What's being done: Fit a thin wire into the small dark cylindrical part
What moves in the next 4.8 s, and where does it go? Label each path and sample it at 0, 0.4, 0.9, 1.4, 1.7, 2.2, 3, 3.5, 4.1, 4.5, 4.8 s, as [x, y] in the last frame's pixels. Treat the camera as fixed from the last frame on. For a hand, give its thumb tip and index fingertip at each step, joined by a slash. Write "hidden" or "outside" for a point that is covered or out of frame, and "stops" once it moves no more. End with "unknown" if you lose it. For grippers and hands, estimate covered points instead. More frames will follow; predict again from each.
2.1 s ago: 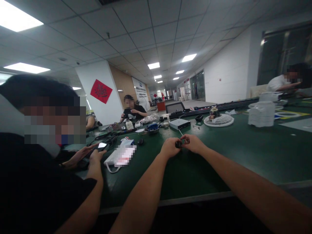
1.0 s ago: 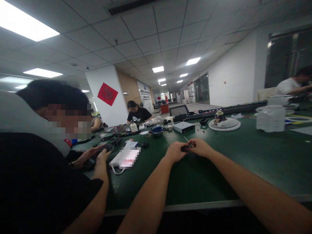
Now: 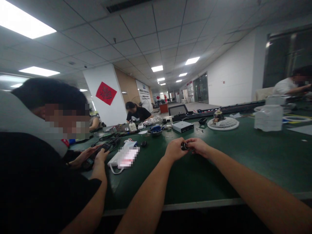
small dark cylindrical part: [184, 146] [183, 147] [174, 142] [176, 144] [176, 144] [177, 144] [177, 144] [177, 143] [176, 145] stops
thin screwdriver with amber handle: [188, 144] [185, 142] [186, 143] [185, 143] [185, 144] [186, 144] [184, 143] [186, 142] [195, 135] [191, 139] [193, 138]
left hand: [188, 150]/[186, 145] [186, 151]/[185, 146] [176, 146]/[176, 143] [178, 148]/[178, 144] [178, 148]/[178, 144] [178, 147]/[178, 144] [177, 146]/[178, 143] [178, 145]/[180, 142] [180, 147]/[176, 142] [180, 149]/[176, 146] [177, 149]/[174, 148]
right hand: [185, 147]/[184, 143] [185, 146]/[184, 143] [189, 144]/[186, 143] [188, 144]/[184, 144] [188, 144]/[184, 145] [188, 144]/[185, 145] [188, 143]/[184, 144] [188, 143]/[185, 144] [193, 138]/[194, 140] [192, 146]/[193, 146] [191, 146]/[194, 145]

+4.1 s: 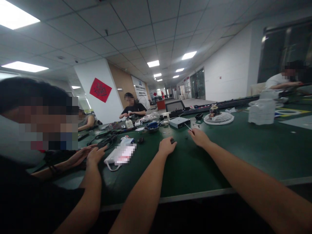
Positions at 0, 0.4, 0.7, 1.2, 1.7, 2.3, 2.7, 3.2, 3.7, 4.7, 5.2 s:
thin screwdriver with amber handle: [191, 130] [187, 134] [189, 134] [187, 131] [188, 131] [185, 133] [184, 137] [181, 142] [182, 142] [185, 136] [182, 135]
left hand: [176, 143]/[173, 138] [176, 145]/[172, 141] [173, 145]/[171, 143] [173, 145]/[175, 139] [182, 146]/[180, 140] [181, 148]/[181, 143] [174, 144]/[174, 140] [173, 145]/[173, 140] [173, 145]/[174, 140] [171, 143]/[172, 139] [173, 145]/[174, 140]
right hand: [189, 133]/[190, 135] [188, 141]/[189, 141] [187, 141]/[190, 141] [183, 143]/[188, 139] [183, 140]/[189, 137] [182, 144]/[187, 141] [184, 138]/[184, 140] [183, 143]/[180, 142] [183, 143]/[180, 143] [183, 138]/[187, 143] [183, 145]/[184, 143]

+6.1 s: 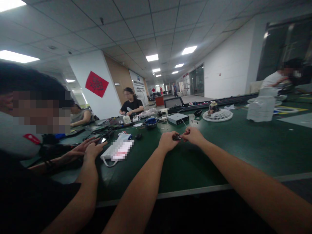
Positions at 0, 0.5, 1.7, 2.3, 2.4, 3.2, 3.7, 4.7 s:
small dark cylindrical part: [176, 137] [176, 139] [172, 137] [172, 136] [172, 135] [172, 137] [170, 137] [158, 135]
thin screwdriver with amber handle: [186, 127] [184, 132] [180, 137] [180, 138] [180, 135] [180, 137] [184, 139] [184, 139]
left hand: [180, 142]/[179, 136] [179, 143]/[180, 138] [174, 140]/[173, 136] [173, 140]/[175, 136] [173, 139]/[175, 135] [171, 138]/[175, 134] [171, 139]/[169, 133] [144, 137]/[139, 135]
right hand: [181, 136]/[187, 134] [180, 140]/[186, 138] [181, 139]/[178, 139] [181, 139]/[179, 139] [181, 138]/[179, 138] [181, 139]/[179, 139] [185, 140]/[183, 141] [184, 140]/[184, 141]

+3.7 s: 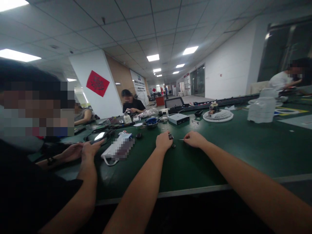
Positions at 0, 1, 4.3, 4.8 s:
small dark cylindrical part: [171, 136] [157, 133] stops
left hand: [171, 139]/[170, 133] [145, 136]/[140, 134] unknown

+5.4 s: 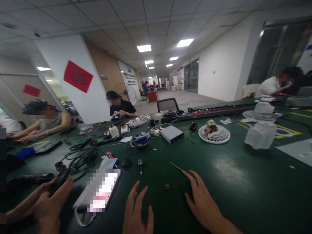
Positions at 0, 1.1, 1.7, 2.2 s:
small dark cylindrical part: [140, 165] [162, 149] [167, 158] [166, 158]
thin screwdriver with amber handle: [180, 170] hidden [180, 163] [178, 167]
small dark round cap: [167, 187] hidden [172, 161] [170, 167]
left hand: [144, 199]/[143, 183] [161, 149]/[162, 148] [167, 158]/[172, 166] [168, 160]/[172, 169]

